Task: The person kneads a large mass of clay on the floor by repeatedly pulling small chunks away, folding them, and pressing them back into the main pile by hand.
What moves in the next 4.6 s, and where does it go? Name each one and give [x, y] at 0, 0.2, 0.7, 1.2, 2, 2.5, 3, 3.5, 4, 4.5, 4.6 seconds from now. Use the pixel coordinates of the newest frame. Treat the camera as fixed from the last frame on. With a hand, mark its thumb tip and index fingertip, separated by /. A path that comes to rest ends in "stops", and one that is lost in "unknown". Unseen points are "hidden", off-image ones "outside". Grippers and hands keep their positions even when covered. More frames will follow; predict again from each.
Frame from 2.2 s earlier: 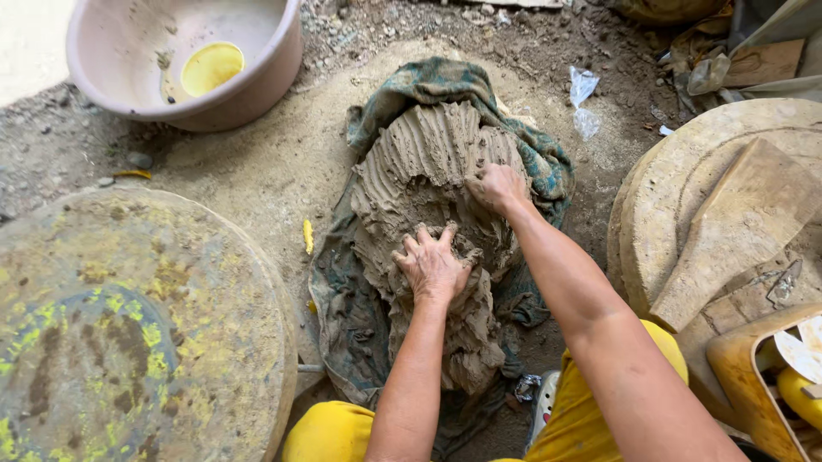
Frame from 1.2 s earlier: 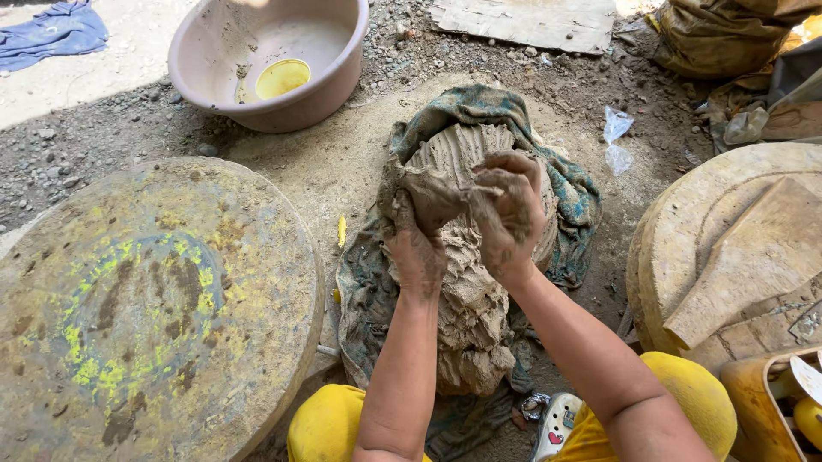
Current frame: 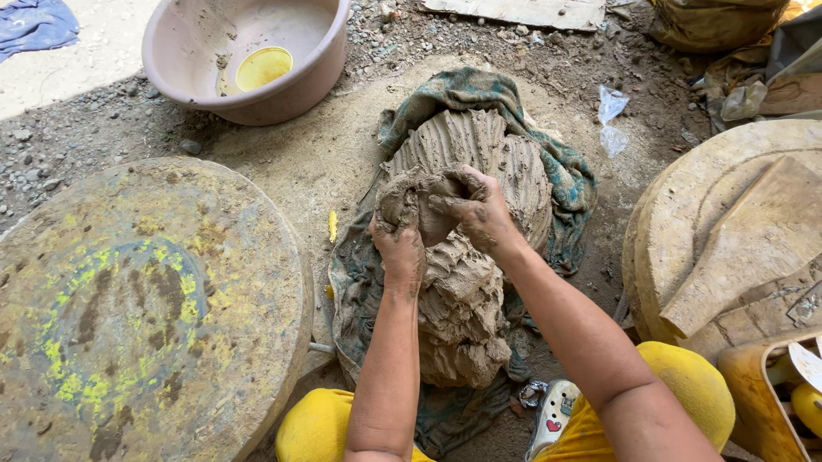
chunk of wet brown clay: [421, 205] [411, 198] [404, 198] [407, 203] [344, 209] [374, 208] [382, 207] [383, 208] [398, 204] [425, 186] [424, 189]
left hand: [413, 213]/[408, 204] [400, 208]/[389, 190] [391, 225]/[377, 196] [403, 210]/[398, 190] [324, 207]/[320, 184] [361, 228]/[358, 208] [370, 230]/[352, 199] [369, 230]/[347, 205] [383, 224]/[390, 211] [406, 238]/[374, 187] [400, 246]/[375, 192]
right hand: [440, 201]/[437, 183] [439, 197]/[449, 152] [418, 218]/[415, 183] [420, 232]/[418, 205] [459, 164]/[452, 167] [442, 189]/[438, 183] [458, 178]/[445, 186] [427, 201]/[431, 184] [452, 184]/[450, 173] [447, 189]/[447, 163] [452, 185]/[451, 166]

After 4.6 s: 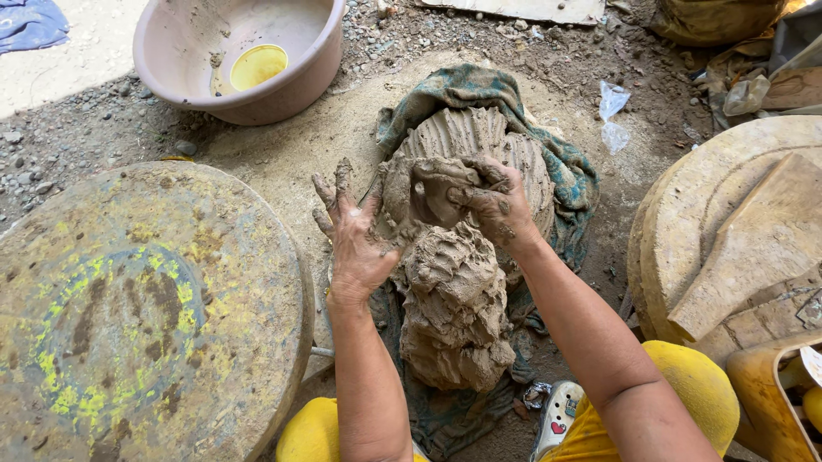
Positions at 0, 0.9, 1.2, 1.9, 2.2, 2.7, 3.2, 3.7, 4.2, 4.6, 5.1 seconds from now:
chunk of wet brown clay: [426, 190] [396, 206] [423, 182] [423, 226] [419, 201] [411, 203] [416, 197] [424, 217] [428, 222] [431, 218] [438, 215]
left hand: [402, 247]/[375, 191] [359, 214]/[379, 201] [421, 212]/[390, 175] [404, 212]/[406, 206] [419, 205]/[388, 185] [403, 214]/[392, 203] [413, 214]/[405, 196] [417, 210]/[396, 185] [419, 213]/[418, 202] [412, 222]/[413, 211] [427, 230]/[422, 216]
right hand: [455, 186]/[453, 166] [423, 217]/[451, 154] [444, 190]/[445, 147] [420, 219]/[423, 210] [448, 196]/[452, 183] [422, 216]/[424, 192] [440, 201]/[448, 169] [438, 205]/[430, 182] [430, 211]/[422, 182] [438, 208]/[431, 184] [442, 195]/[441, 184]

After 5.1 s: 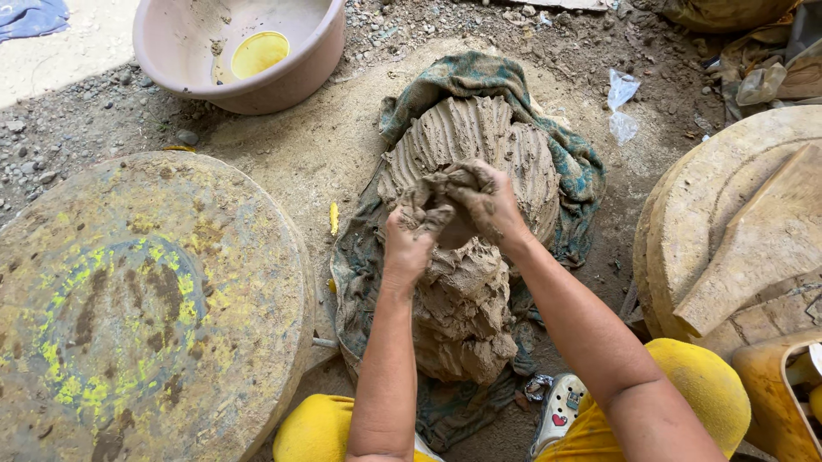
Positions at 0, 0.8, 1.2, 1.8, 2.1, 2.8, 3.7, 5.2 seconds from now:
chunk of wet brown clay: [444, 208] [437, 204] [438, 211] [436, 201] [431, 202] [447, 196] [443, 190] [454, 240]
left hand: [433, 223]/[427, 209] [435, 220]/[424, 199] [416, 225]/[417, 211] [427, 212]/[429, 196] [419, 220]/[418, 199] [424, 223]/[430, 206] [433, 211]/[431, 192] [434, 238]/[431, 217]
right hand: [448, 187]/[447, 177] [447, 199]/[448, 178] [444, 212]/[446, 178] [443, 214]/[439, 174] [427, 217]/[439, 175] [456, 190]/[468, 158] [450, 182]/[448, 166] [454, 227]/[450, 213]

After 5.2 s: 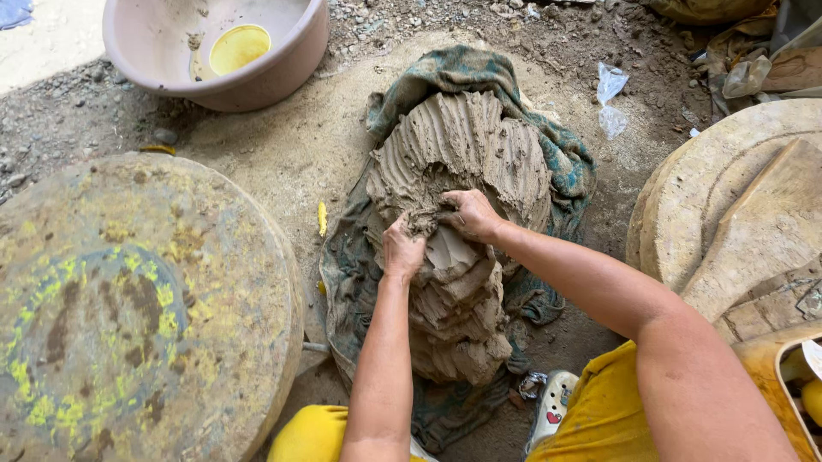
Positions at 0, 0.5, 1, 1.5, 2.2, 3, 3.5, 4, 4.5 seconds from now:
left hand: [423, 236]/[419, 214] [426, 254]/[417, 219] [446, 264]/[406, 227] [419, 257]/[407, 237] [440, 235]/[386, 205] [418, 239]/[404, 211] [435, 259]/[408, 225] [412, 251]/[398, 215] [415, 240]/[405, 217]
right hand: [443, 224]/[439, 210] [468, 244]/[453, 216] [460, 227]/[445, 210] [460, 225]/[441, 203] [457, 227]/[441, 211] [447, 222]/[438, 203] [459, 241]/[456, 218] [461, 228]/[450, 189] [492, 197]/[465, 163]

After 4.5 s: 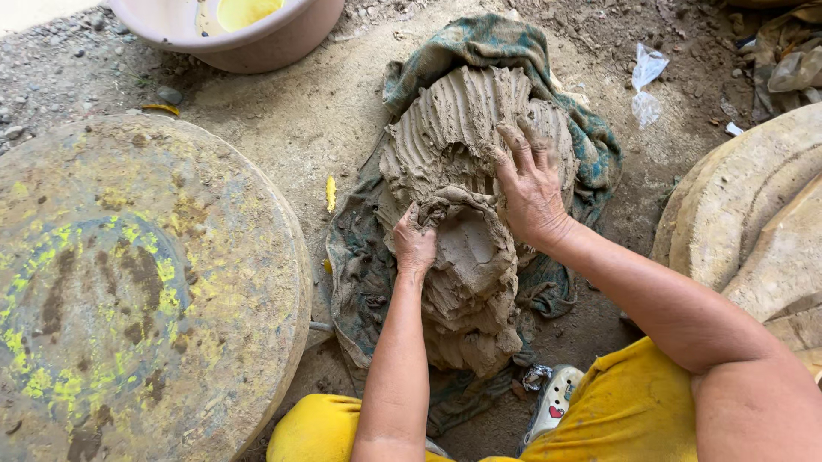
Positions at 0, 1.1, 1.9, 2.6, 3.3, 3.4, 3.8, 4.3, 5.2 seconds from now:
chunk of wet brown clay: [460, 231] [455, 229] [462, 230] [453, 247] [457, 238] [462, 237] [470, 244] [462, 256] [458, 251]
left hand: [426, 228]/[416, 203] [430, 226]/[425, 210] [427, 230]/[427, 210] [425, 230]/[426, 227] [420, 224]/[427, 219] [418, 217]/[421, 212] [454, 253]/[414, 208] [435, 257]/[407, 220] [426, 249]/[397, 215]
right hand: [512, 189]/[487, 151] [470, 251]/[456, 239] [559, 157]/[552, 151] [436, 241]/[461, 231] [486, 202]/[516, 135] [451, 291]/[451, 235] [494, 138]/[496, 128] [515, 59]/[528, 36] [535, 137]/[540, 130]

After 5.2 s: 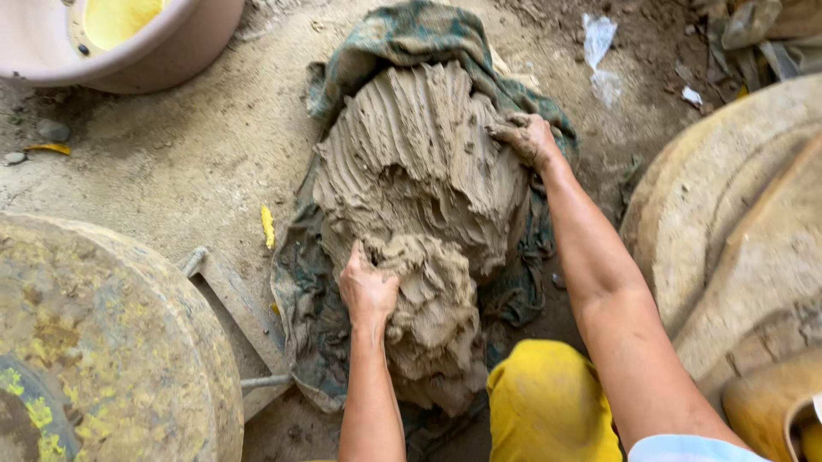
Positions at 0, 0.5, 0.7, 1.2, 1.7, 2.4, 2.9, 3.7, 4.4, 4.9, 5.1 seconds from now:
chunk of wet brown clay: [424, 275] [428, 269] [427, 272] [428, 361] hidden hidden hidden hidden hidden hidden hidden
chunk of wet brown clay: [516, 144] [526, 204] [519, 250] [402, 234] [382, 241] [364, 246] [393, 270] [392, 248] [379, 277] [387, 279] [382, 285]
left hand: [387, 277]/[351, 241] [395, 261]/[354, 229] [396, 261]/[345, 226] [385, 269]/[315, 198] [370, 230]/[355, 211] [326, 241]/[339, 230] [357, 280]/[331, 218] [345, 249]/[352, 229] [347, 265]/[333, 235] [354, 271]/[341, 242] [339, 265]/[331, 238]
right hand: [497, 127]/[502, 116] [502, 186]/[512, 176] [493, 238]/[507, 228] [437, 284]/[407, 198] [393, 255]/[390, 216] [430, 279]/[444, 175] [405, 244]/[405, 228] [402, 262]/[406, 225] [395, 246]/[386, 226] [410, 230]/[420, 180] [398, 251]/[420, 220]

